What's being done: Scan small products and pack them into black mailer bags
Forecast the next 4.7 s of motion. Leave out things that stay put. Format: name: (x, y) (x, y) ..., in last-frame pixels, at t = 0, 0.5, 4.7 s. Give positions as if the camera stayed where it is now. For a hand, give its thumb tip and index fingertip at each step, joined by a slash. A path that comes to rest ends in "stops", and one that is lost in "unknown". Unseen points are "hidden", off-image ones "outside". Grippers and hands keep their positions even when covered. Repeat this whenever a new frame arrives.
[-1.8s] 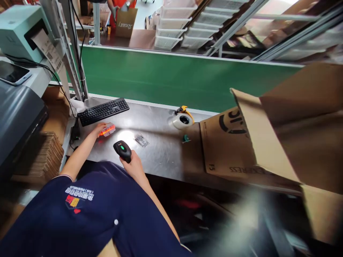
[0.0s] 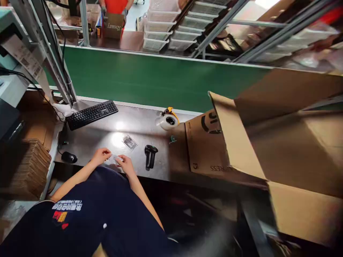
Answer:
small white packet with barcode label: (114, 159) (148, 166) (139, 157)
small clear packet with dark contents: (130, 142) (131, 141) (123, 149)
left hand: (112, 154)/(110, 153) (124, 135)/(122, 136) (121, 152)/(119, 151)
right hand: (115, 157)/(118, 158) (147, 167)/(150, 167) (141, 152)/(138, 151)

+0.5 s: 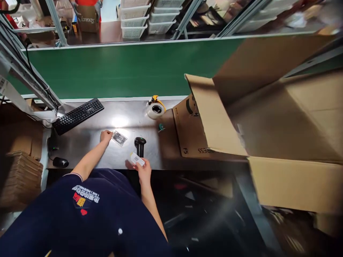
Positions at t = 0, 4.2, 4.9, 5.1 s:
small white packet with barcode label: (137, 160) (129, 152) hidden hidden
small clear packet with dark contents: (119, 138) (110, 146) stops
left hand: (113, 132)/(111, 133) (111, 150)/(109, 149) (109, 152)/(110, 145) (110, 152)/(110, 145)
right hand: (135, 161)/(140, 160) (130, 146)/(127, 146) (121, 152)/(121, 153) (121, 152)/(121, 153)

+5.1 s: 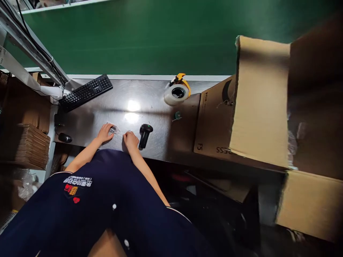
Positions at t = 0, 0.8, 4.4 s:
small white packet with barcode label: hidden (139, 137) (124, 139)
left hand: (113, 134)/(114, 128) (119, 137)/(119, 138) (119, 136)/(119, 137)
right hand: (125, 135)/(125, 136) (134, 136)/(136, 133) unknown

